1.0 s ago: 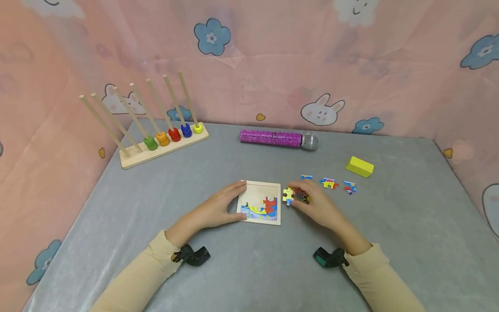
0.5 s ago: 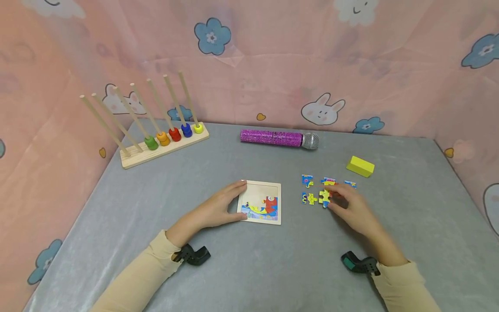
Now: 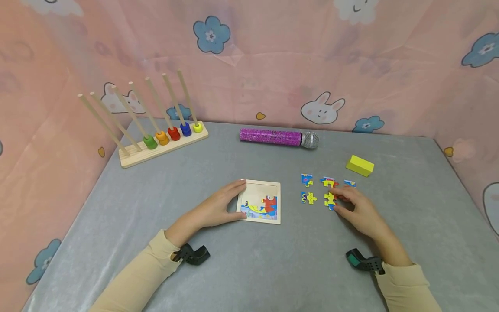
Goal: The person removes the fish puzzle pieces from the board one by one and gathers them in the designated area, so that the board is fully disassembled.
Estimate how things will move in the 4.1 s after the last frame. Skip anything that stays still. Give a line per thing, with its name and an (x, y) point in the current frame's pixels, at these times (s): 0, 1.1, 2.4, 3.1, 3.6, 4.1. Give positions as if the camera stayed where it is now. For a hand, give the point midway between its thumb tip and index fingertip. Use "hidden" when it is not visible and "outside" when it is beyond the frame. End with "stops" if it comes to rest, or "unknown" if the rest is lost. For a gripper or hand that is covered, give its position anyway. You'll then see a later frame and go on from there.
right hand: (337, 198) (338, 195) (281, 197) (275, 202) stops

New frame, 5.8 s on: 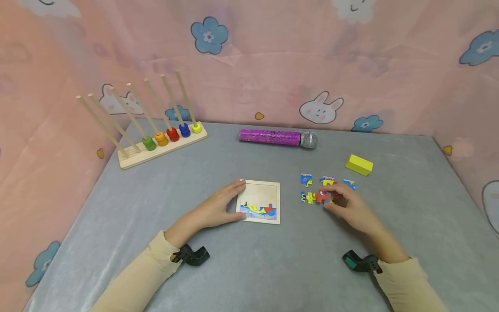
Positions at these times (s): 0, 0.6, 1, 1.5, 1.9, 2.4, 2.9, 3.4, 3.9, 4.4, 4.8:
red fish-tail puzzle piece: (323, 197) (349, 203) stops
right hand: (327, 196) (354, 203) (355, 203) (357, 201) (345, 200) (307, 203) (272, 203) (252, 207) stops

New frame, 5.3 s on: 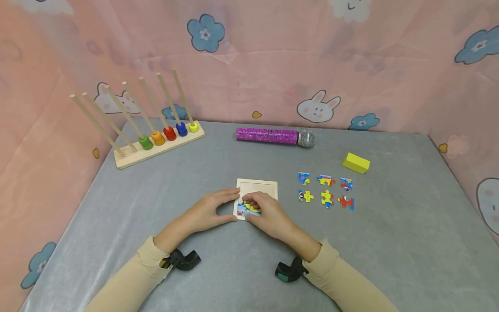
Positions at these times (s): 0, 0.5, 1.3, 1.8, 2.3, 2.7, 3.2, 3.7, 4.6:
blue and yellow corner puzzle piece: (243, 209) (245, 207) (298, 208) (304, 214) stops
right hand: (251, 207) (254, 204) (305, 207) (312, 212) (313, 213) (311, 210) (291, 210) (264, 208) (258, 212)

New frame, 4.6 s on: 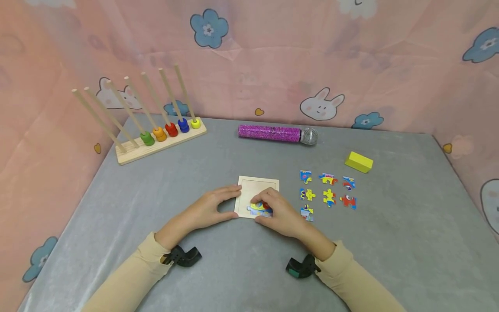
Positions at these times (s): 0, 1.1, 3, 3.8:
yellow and blue edge puzzle piece: (257, 209) (265, 204) (330, 217) (330, 217)
right hand: (260, 210) (271, 204) (335, 216) (328, 208)

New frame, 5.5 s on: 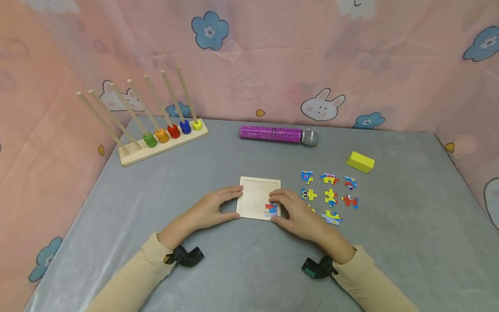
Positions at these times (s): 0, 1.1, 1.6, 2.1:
red and blue corner puzzle piece: (271, 209) (274, 206) (311, 207) hidden
right hand: (276, 209) (280, 205) (317, 205) unknown

